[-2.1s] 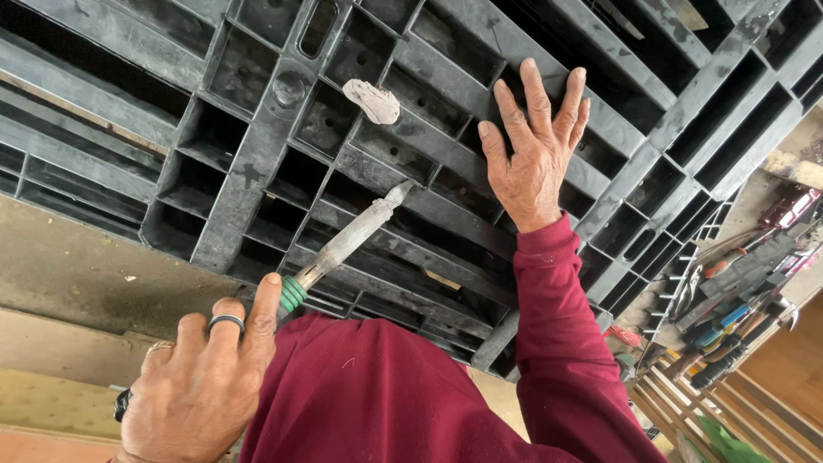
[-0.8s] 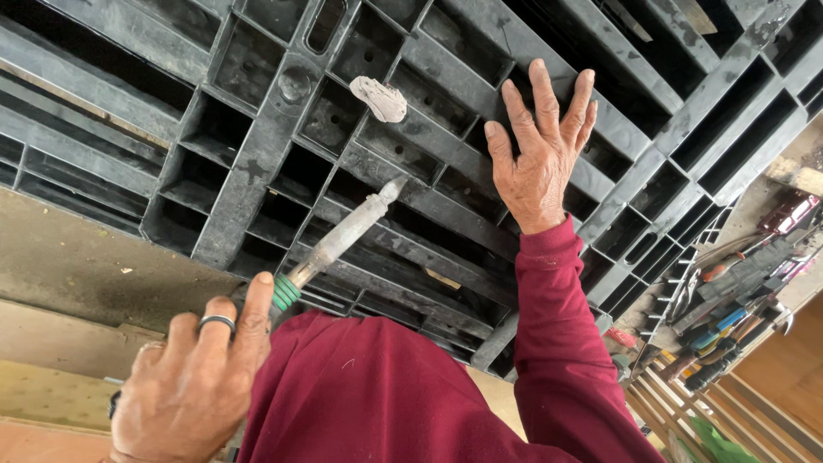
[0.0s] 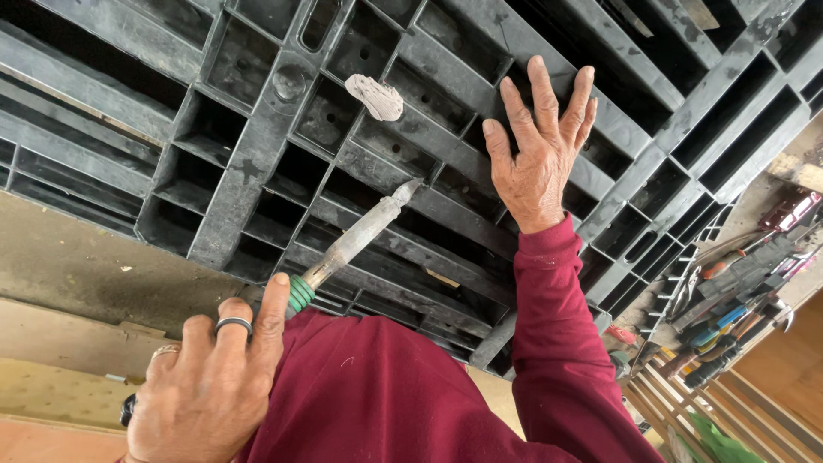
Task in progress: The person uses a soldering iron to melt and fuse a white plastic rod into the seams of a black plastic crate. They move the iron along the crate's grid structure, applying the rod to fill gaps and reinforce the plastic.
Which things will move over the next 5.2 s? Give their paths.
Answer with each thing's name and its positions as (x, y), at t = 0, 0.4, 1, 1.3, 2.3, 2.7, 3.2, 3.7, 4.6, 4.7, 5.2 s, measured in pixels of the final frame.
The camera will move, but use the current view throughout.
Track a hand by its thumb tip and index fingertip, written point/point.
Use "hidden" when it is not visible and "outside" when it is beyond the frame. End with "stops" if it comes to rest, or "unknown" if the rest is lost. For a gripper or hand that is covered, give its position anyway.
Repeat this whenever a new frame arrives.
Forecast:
soldering iron with green and black handle: (319, 273) (310, 266) (319, 282) (329, 279) (322, 285) (323, 266) (291, 274) (415, 233) (379, 273) (374, 275) (357, 236)
small wadded white cloth: (374, 98) (374, 98) (374, 98) (374, 98) (374, 98) (374, 98) (374, 98) (374, 98) (442, 36) (445, 73) (448, 35)
left hand: (245, 325)/(273, 271) (254, 319)/(263, 269) (250, 336)/(270, 284) (258, 335)/(280, 281) (253, 344)/(272, 291) (248, 323)/(276, 265) (240, 336)/(240, 284) (375, 320)/(355, 246) (403, 45)/(420, 37) (397, 83)/(411, 77) (402, 40)/(420, 44)
right hand: (485, 120)/(501, 88) (484, 122)/(500, 90) (484, 121)/(500, 90) (484, 122)/(500, 91) (481, 123)/(497, 93) (482, 122)/(498, 90) (484, 121)/(503, 90) (419, 280)/(407, 252) (326, 310)/(362, 293) (324, 307)/(357, 291) (314, 275)/(352, 257)

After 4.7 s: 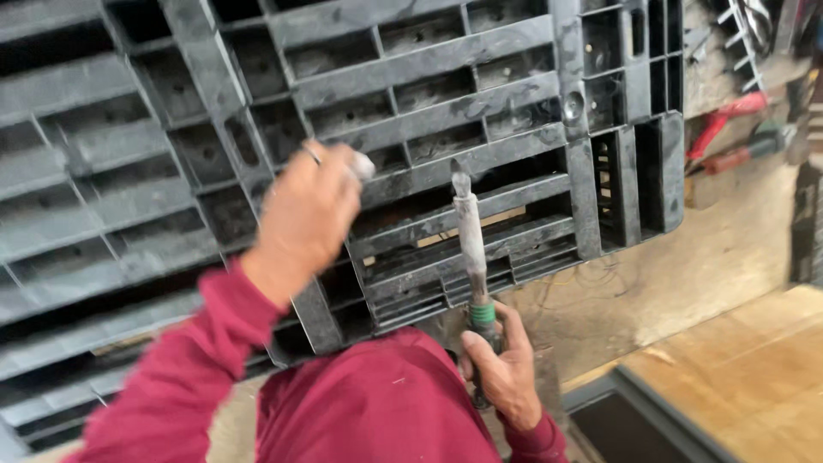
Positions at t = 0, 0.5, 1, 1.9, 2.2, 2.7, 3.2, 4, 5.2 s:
soldering iron with green and black handle: (478, 283) (440, 273) (391, 268) (388, 256) (386, 247) (382, 247) (375, 244) (382, 222) (404, 240)
small wadded white cloth: (360, 166) (343, 134) (294, 112) (281, 128) (282, 127) (279, 125) (280, 124) (281, 122) (284, 134)
left hand: (352, 186)/(355, 176) (333, 158)/(342, 147) (301, 135)/(296, 112) (291, 152)/(282, 129) (290, 150)/(284, 128) (288, 148)/(282, 126) (290, 149)/(284, 124) (288, 151)/(283, 126) (291, 156)/(285, 134)
right hand: (466, 334)/(479, 302) (437, 324)/(450, 288) (394, 324)/(413, 279) (386, 311)/(411, 261) (384, 303)/(407, 251) (380, 297)/(404, 248) (374, 292)/(400, 241) (379, 280)/(405, 230) (417, 293)/(429, 239)

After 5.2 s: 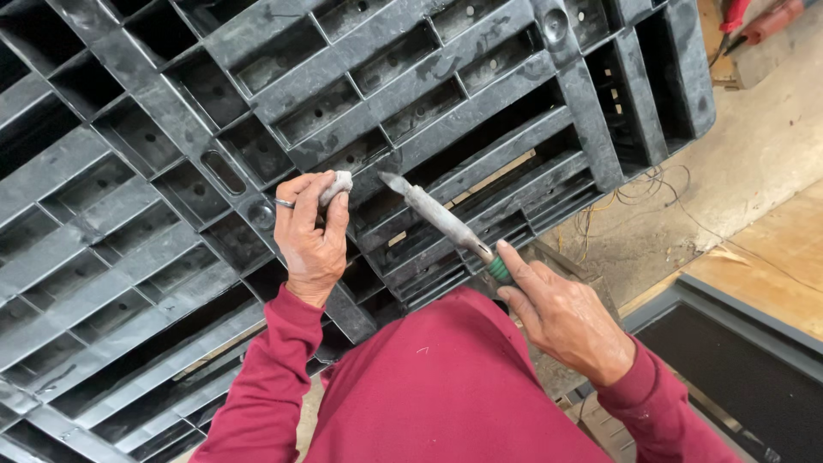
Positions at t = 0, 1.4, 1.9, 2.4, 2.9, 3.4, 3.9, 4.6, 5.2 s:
soldering iron with green and black handle: (477, 246) (498, 213) (568, 190) (475, 266) (489, 244) (490, 240) (483, 243) (496, 141) (516, 194)
small wadded white cloth: (336, 185) (332, 183) (377, 191) (344, 135) (291, 199) (294, 262) (320, 263) (318, 219) hidden
left hand: (343, 193)/(331, 176) (342, 191)/(328, 173) (376, 204)/(378, 188) (343, 140)/(332, 128) (291, 207)/(277, 179) (278, 267)/(295, 263) (329, 263)/(317, 238) (350, 211)/(321, 191) (351, 190)/(323, 167)
right hand: (505, 296)/(503, 239) (578, 233)/(527, 200) (582, 247)/(605, 186) (496, 314)/(493, 271) (515, 302)/(512, 254) (518, 298)/(513, 239) (517, 293)/(509, 236) (538, 192)/(511, 132) (567, 239)/(538, 179)

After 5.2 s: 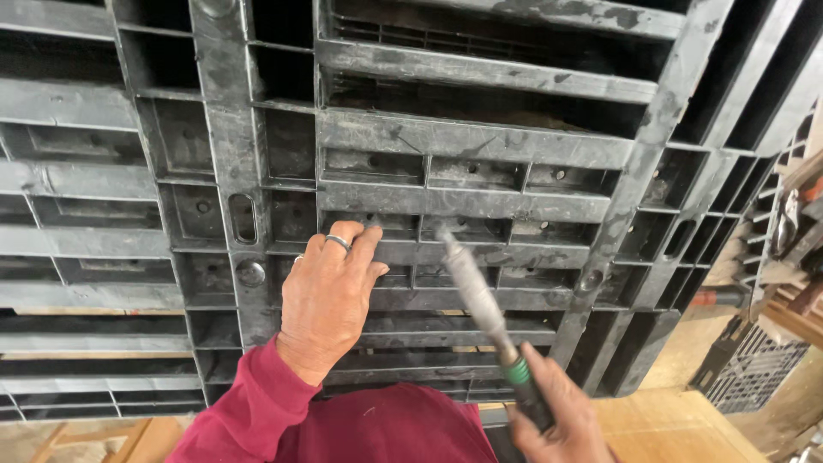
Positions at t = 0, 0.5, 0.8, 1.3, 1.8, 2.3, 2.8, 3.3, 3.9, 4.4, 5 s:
soldering iron with green and black handle: (502, 342) (441, 371) (428, 372) (434, 371) (438, 356) (447, 356) (440, 360) (464, 359) (469, 349) (511, 387) (485, 370)
small wadded white cloth: hidden hidden hidden hidden hidden hidden (343, 259) (346, 259) (341, 252) (455, 237) (350, 303)
left hand: (384, 263)/(375, 229) (386, 255)/(379, 216) (385, 252)/(378, 212) (385, 251)/(378, 213) (387, 257)/(380, 216) (385, 260)/(384, 217) (356, 266)/(350, 227) (358, 263)/(358, 230) (354, 259)/(349, 225) (453, 248)/(450, 232) (361, 305)/(350, 284)
right hand: (520, 406)/(529, 346) (436, 434)/(457, 392) (435, 434)/(456, 408) (428, 441)/(443, 408) (432, 432)/(453, 393) (432, 430)/(468, 384) (446, 449)/(459, 396) (468, 447)/(484, 383) (466, 443)/(490, 383) outside/(538, 423) (490, 448)/(515, 397)

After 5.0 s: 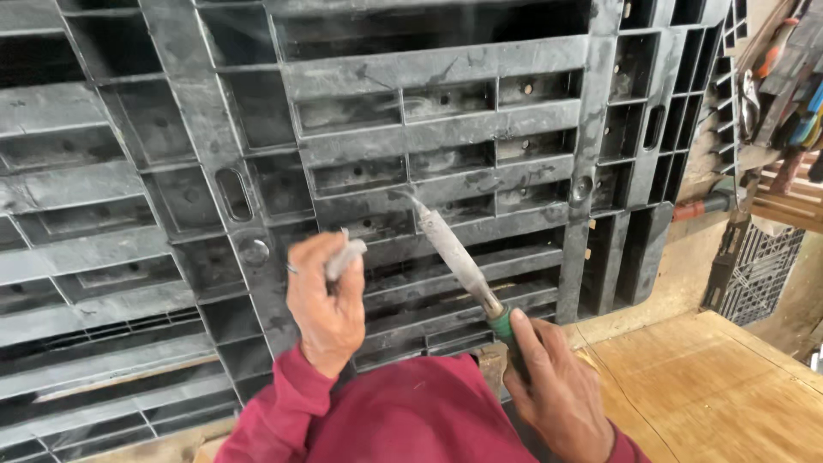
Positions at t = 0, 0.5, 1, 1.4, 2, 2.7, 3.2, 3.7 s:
soldering iron with green and black handle: (487, 298) (482, 284) (501, 292) (506, 269) (530, 247) (546, 193) (582, 173) (604, 240)
small wadded white cloth: (345, 257) (352, 262) (350, 259) (347, 257) (349, 258) (368, 252) (390, 215) (429, 219)
left hand: (355, 258)/(339, 238) (366, 260)/(348, 244) (364, 260)/(346, 242) (362, 258)/(343, 241) (363, 258)/(342, 243) (373, 257)/(359, 237) (397, 228)/(376, 197) (433, 223)/(418, 224)
right hand: (510, 368)/(520, 310) (522, 358)/(503, 306) (527, 370)/(532, 306) (545, 338)/(541, 281) (604, 294)/(564, 241) (676, 196)/(578, 190) (696, 174)/(627, 154) (602, 321)/(627, 249)

